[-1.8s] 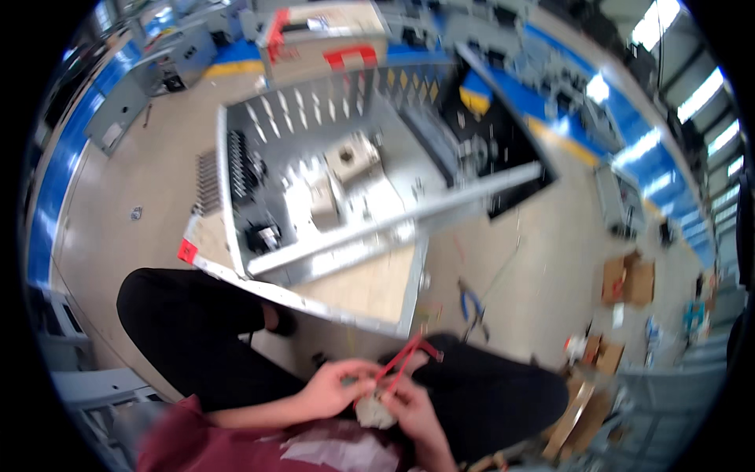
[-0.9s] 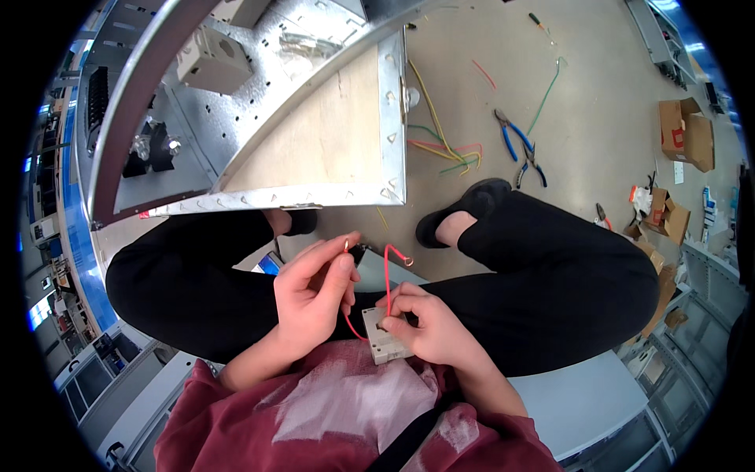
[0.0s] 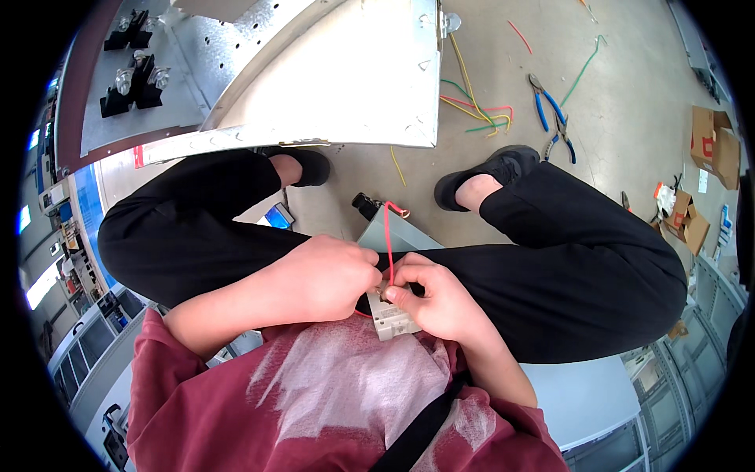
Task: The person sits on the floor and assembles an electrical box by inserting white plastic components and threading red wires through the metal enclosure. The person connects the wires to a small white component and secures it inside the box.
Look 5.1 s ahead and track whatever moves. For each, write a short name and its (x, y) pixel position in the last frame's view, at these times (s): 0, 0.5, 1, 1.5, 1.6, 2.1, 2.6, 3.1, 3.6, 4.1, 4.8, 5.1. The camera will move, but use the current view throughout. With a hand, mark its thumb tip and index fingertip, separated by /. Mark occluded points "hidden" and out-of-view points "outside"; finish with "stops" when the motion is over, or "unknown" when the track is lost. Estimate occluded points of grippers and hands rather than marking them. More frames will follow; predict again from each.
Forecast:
white plastic current transformer: (392, 314) (389, 312) (387, 300) (384, 306) (384, 308) (383, 299) (379, 258) (379, 256) (381, 257) (380, 250) (444, 254) (467, 235)
red wire with looped ends: (390, 257) (388, 253) (398, 247) (394, 242) (393, 243) (377, 235) (372, 290) (381, 287) (380, 295) (359, 230) (396, 248) (407, 232)
left hand: (349, 297)/(357, 293) (373, 279)/(386, 271) (372, 261)/(387, 250) (386, 287)/(373, 285) (392, 290)/(380, 287) (383, 254)/(394, 252) (365, 224)/(379, 231) (361, 221)/(369, 232) (353, 219)/(364, 229) (331, 205)/(341, 213) (360, 269)/(388, 251) (367, 405)/(387, 378)
right hand: (388, 294)/(394, 293) (389, 291)/(400, 289) (391, 277)/(391, 279) (387, 277)/(393, 277) (388, 276)/(394, 275) (389, 265)/(391, 265) (402, 277)/(401, 266) (399, 274)/(394, 266) (398, 277)/(401, 267) (414, 280)/(417, 276) (507, 251)/(490, 241) (521, 238)/(509, 229)

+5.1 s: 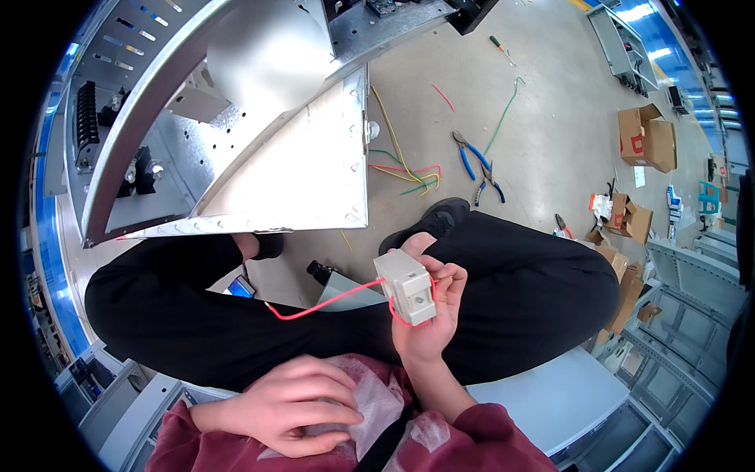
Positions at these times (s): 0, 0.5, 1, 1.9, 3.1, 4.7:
white plastic current transformer: (406, 286) (367, 306) (355, 286) (394, 279) (336, 327) (311, 292)
red wire with looped ends: (357, 290) (394, 299) (389, 288) (409, 257) (388, 361) (368, 313)
left hand: (350, 431)/(361, 403) (387, 335)/(372, 260) (371, 318)/(360, 253) (370, 309)/(374, 258) (344, 361)/(339, 284) (354, 343)/(331, 276)
right hand: (450, 280)/(439, 275) (404, 293)/(404, 289) (410, 284)/(413, 282) (434, 268)/(412, 263) (411, 300)/(370, 278) (373, 297)/(370, 248)

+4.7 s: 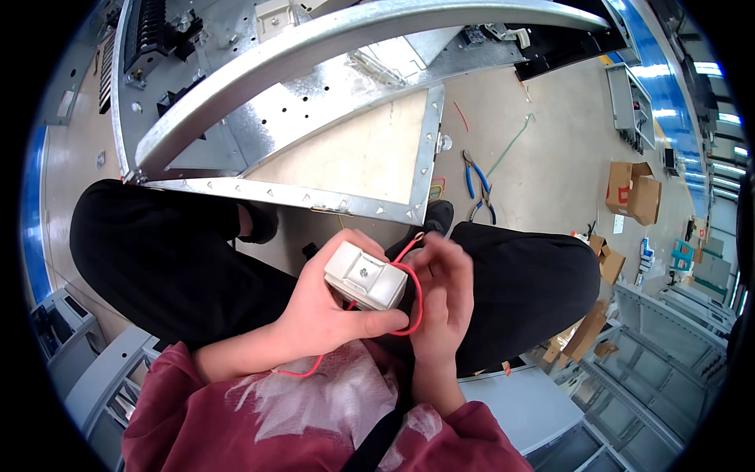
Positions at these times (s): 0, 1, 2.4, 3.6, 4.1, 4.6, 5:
white plastic current transformer: (365, 277) (371, 311) (378, 295) (375, 318) (382, 329) (396, 276) (399, 306)
red wire with looped ends: (419, 302) (414, 327) (415, 301) (412, 317) (413, 318) (426, 277) (426, 282)
left hand: (404, 328)/(383, 264) (399, 360)/(390, 303) (403, 339)/(397, 293) (397, 353)/(392, 308) (397, 362)/(397, 315) (415, 300)/(393, 270) (404, 333)/(405, 286)
right hand: (430, 288)/(420, 244) (403, 281)/(401, 276) (466, 269)/(455, 265) (434, 288)/(430, 273) (480, 281)/(456, 282) (422, 296)/(398, 284) (385, 327)/(384, 293)

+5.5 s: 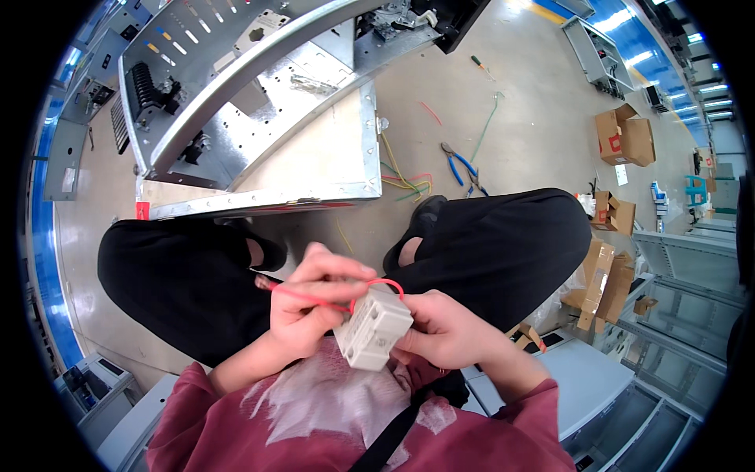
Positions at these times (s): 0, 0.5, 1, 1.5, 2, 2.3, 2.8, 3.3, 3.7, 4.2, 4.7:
white plastic current transformer: (373, 328) (320, 335) (308, 321) (275, 301) (243, 302) (228, 284) (268, 287) (286, 288) (289, 282) (310, 278) (302, 271)
red wire with looped ends: (385, 282) (337, 296) (321, 290) (306, 296) (270, 281) (260, 271) (294, 273) (291, 255) (289, 252) (285, 277) (278, 268)
left hand: (344, 320)/(366, 284) (299, 307)/(329, 290) (261, 295)/(307, 281) (228, 293)/(263, 256) (201, 302)/(219, 257) (187, 282)/(214, 236) (222, 285)/(255, 247) (242, 279)/(279, 248) (248, 275)/(280, 243) (285, 277)/(295, 248) (278, 269)/(288, 240)
right hand: (385, 338)/(362, 324) (346, 343)/(348, 354) (347, 321)/(352, 338) (365, 278)/(361, 307) (380, 250)/(373, 274) (355, 260)/(341, 270) (330, 277)/(327, 264) (320, 285)/(313, 270) (328, 278)/(319, 267) (347, 279)/(325, 263) (339, 255)/(319, 245)

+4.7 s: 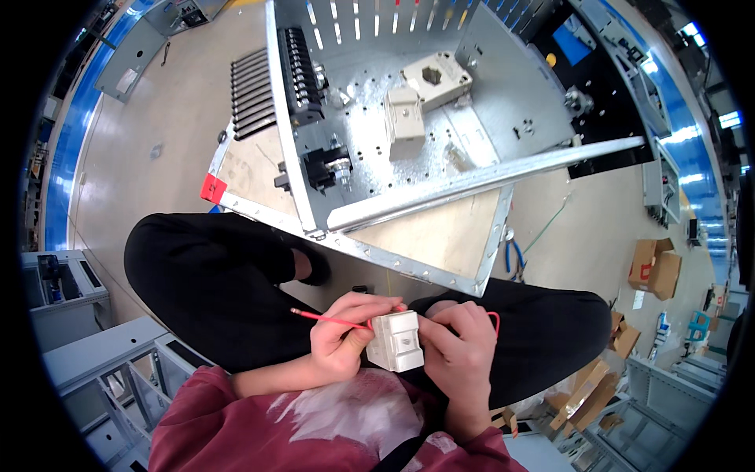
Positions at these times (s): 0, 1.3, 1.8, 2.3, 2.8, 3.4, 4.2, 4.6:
white plastic current transformer: (395, 341) outside (400, 49) (370, 74) (373, 42) (370, 95) (378, 83) (393, 94)
red wire with looped ends: (367, 326) outside (372, 47) (354, 72) (415, 14) (416, 70) (419, 69) (419, 84)
left hand: (372, 331)/(389, 306) outside outside/(268, 4) (299, 26)/(297, 20) (332, 60)/(323, 52) (315, 124)/(311, 123) (313, 117)/(311, 105) outside
right hand: (425, 331)/(416, 319) outside (378, 45)/(402, 41) (367, 76)/(387, 66) (483, 4)/(489, 22) (472, 71)/(479, 77) (486, 69)/(489, 79) (496, 56)/(504, 69)

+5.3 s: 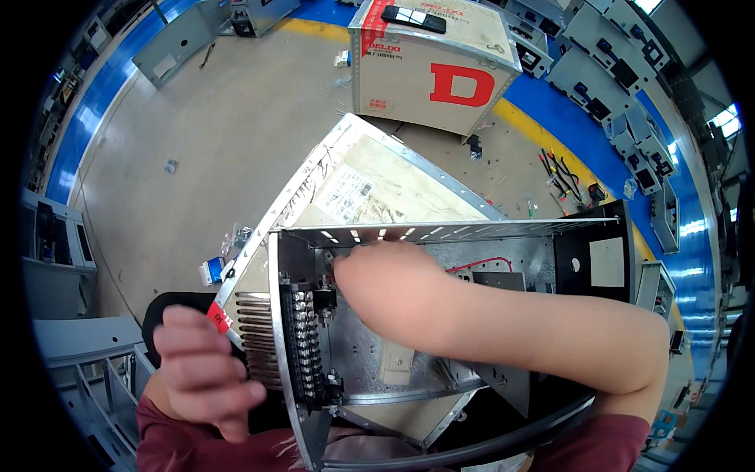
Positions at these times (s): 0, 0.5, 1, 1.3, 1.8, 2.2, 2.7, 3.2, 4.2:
red wire with looped ends: (460, 268) (464, 266) (462, 267) (464, 268) (457, 264) (466, 259) (470, 270) (477, 266) (472, 277)
left hand: (254, 429)/(256, 387) (253, 419)/(259, 395) (258, 417)/(261, 379) (243, 397)/(251, 368) (254, 385)/(257, 351) (258, 375)/(259, 346) (264, 365)/(265, 343) (264, 343)/(265, 338) (277, 337)/(274, 333)
right hand: (375, 296)/(367, 285) (380, 292)/(374, 275) (384, 296)/(375, 279) (389, 320)/(369, 303) (382, 317)/(377, 313) (367, 320)/(378, 310) (363, 320)/(373, 310) (352, 319)/(371, 305) (360, 326)/(377, 313)

